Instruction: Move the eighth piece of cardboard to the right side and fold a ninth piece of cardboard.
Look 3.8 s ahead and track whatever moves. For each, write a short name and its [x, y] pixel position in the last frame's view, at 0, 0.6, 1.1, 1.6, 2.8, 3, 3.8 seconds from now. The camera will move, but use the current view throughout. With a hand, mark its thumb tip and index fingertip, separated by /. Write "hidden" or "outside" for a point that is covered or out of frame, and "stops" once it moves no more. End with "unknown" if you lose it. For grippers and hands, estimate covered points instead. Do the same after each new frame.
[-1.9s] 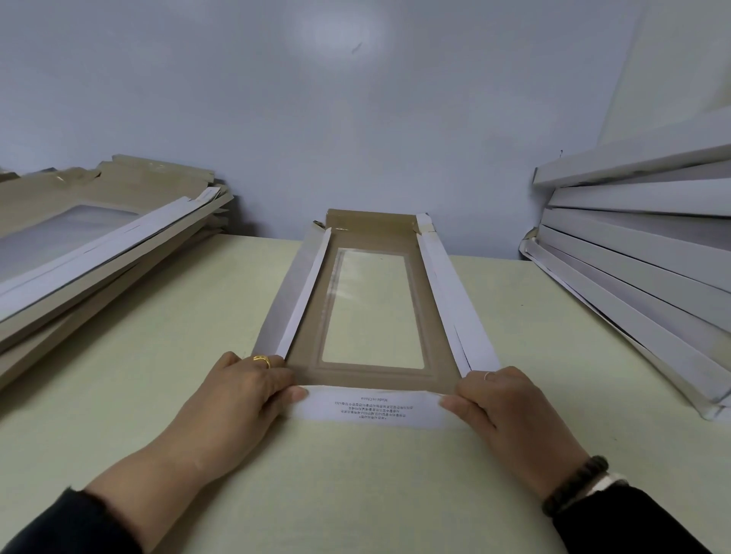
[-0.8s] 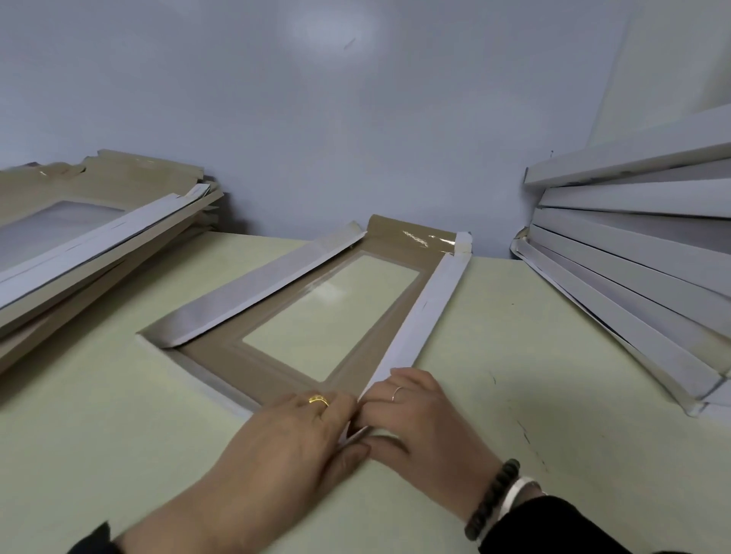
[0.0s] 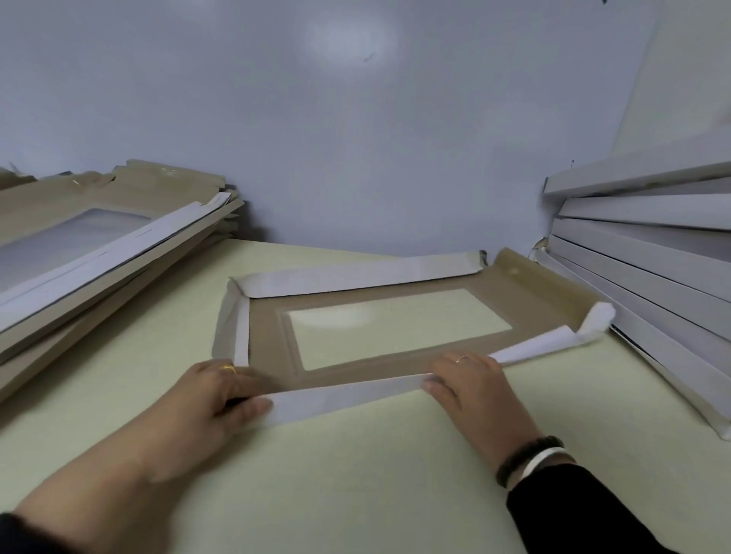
cardboard box lid with window: [394, 329] [403, 332] [387, 336] [379, 336] [382, 326] stops
left hand: [282, 392]/[261, 432] [240, 383]/[261, 348] [365, 402]/[384, 402] [291, 376]/[288, 390] [354, 470]/[373, 399] [352, 488]/[375, 413] [327, 434]/[341, 412]
right hand: [423, 372]/[424, 372] [507, 401]/[522, 414] [383, 419]/[416, 423] [483, 438]/[468, 413] [432, 518]/[404, 400] [421, 504]/[412, 406] [469, 422]/[480, 439]

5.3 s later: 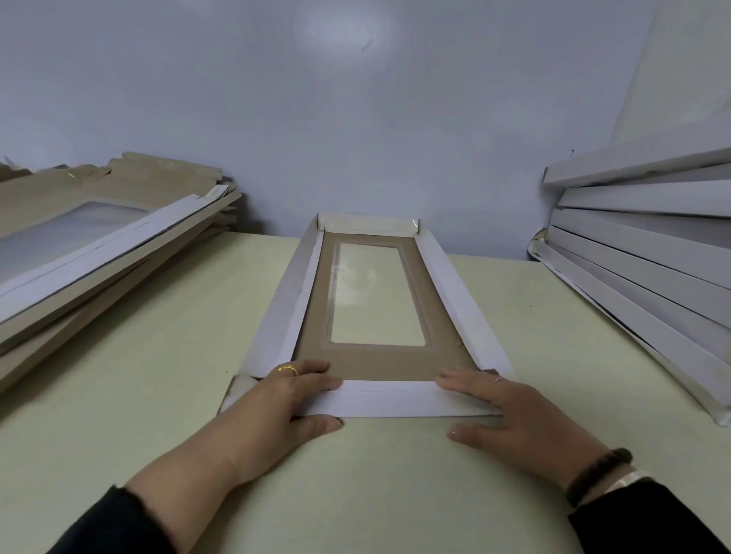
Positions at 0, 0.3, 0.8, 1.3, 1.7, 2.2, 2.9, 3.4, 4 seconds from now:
left hand: [342, 410]/[350, 364] [321, 382]/[327, 388] [351, 358]/[319, 344] [346, 362]/[324, 319] [347, 357]/[341, 330] [341, 387]/[338, 377] [352, 396]/[331, 374] [369, 432]/[337, 391] [248, 342]/[280, 348]
right hand: [441, 429]/[431, 374] [451, 402]/[440, 387] [443, 353]/[439, 365] [415, 370]/[415, 332] [415, 372]/[414, 333] [411, 379]/[428, 386] [410, 423]/[434, 396] [407, 473]/[443, 443] [374, 450]/[419, 428]

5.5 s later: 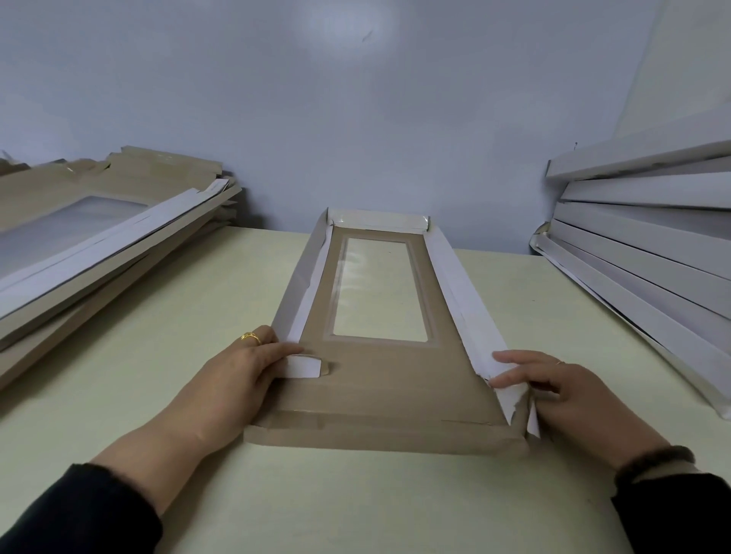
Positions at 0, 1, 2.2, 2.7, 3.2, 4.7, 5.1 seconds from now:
left hand: [282, 349]/[312, 340] [275, 362]/[289, 370] [282, 360]/[287, 373] [281, 359]/[260, 352] [303, 381]/[308, 366] [408, 399]/[398, 408] [409, 397]/[406, 395]
right hand: [537, 397]/[487, 386] [498, 388]/[496, 389] [481, 375]/[498, 384] [484, 371]/[494, 356] [470, 392]/[475, 381] [431, 424]/[448, 413] [446, 364]/[418, 350]

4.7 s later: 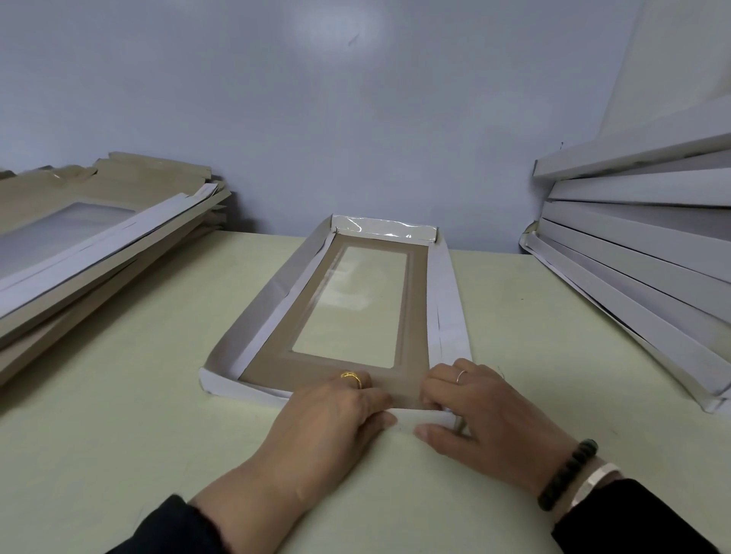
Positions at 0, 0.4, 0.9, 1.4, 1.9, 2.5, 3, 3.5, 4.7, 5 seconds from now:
cardboard box lid with window: [354, 311] [354, 312] [353, 312] [358, 308] [374, 305] [375, 306] [374, 307] [374, 306] [367, 301] [367, 301]
left hand: [394, 400]/[386, 409] [396, 398]/[393, 396] [394, 394]/[387, 400] [377, 410]/[365, 417] [371, 395]/[364, 397] [346, 414]/[328, 390] [357, 396]/[340, 342] [347, 409]/[293, 394] [276, 352]/[321, 335] [283, 370]/[330, 386]
right hand: [417, 425]/[435, 413] [432, 364]/[406, 351] [400, 432]/[458, 420] [425, 397]/[412, 387] [418, 409]/[415, 418] [414, 409]/[415, 417] [413, 407]/[419, 414] [415, 407]/[419, 415] [444, 373]/[464, 320] [465, 356]/[477, 332]

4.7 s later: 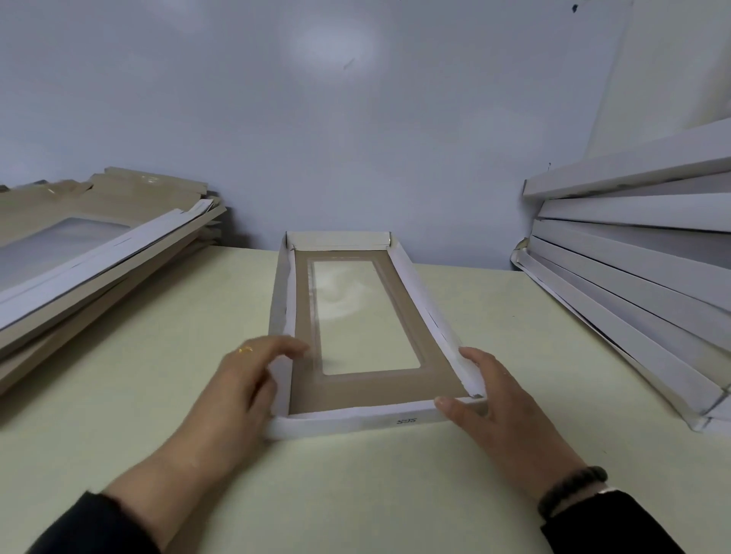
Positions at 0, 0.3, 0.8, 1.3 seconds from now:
cardboard box lid with window: [360, 320] [360, 319] [324, 323] [333, 345]
left hand: [268, 372]/[314, 355] [275, 390]/[322, 406] [379, 422]/[358, 425] [239, 390]/[206, 406]
right hand: [436, 392]/[456, 339] [457, 375]/[468, 351] [393, 467]/[415, 449] [526, 432]/[544, 439]

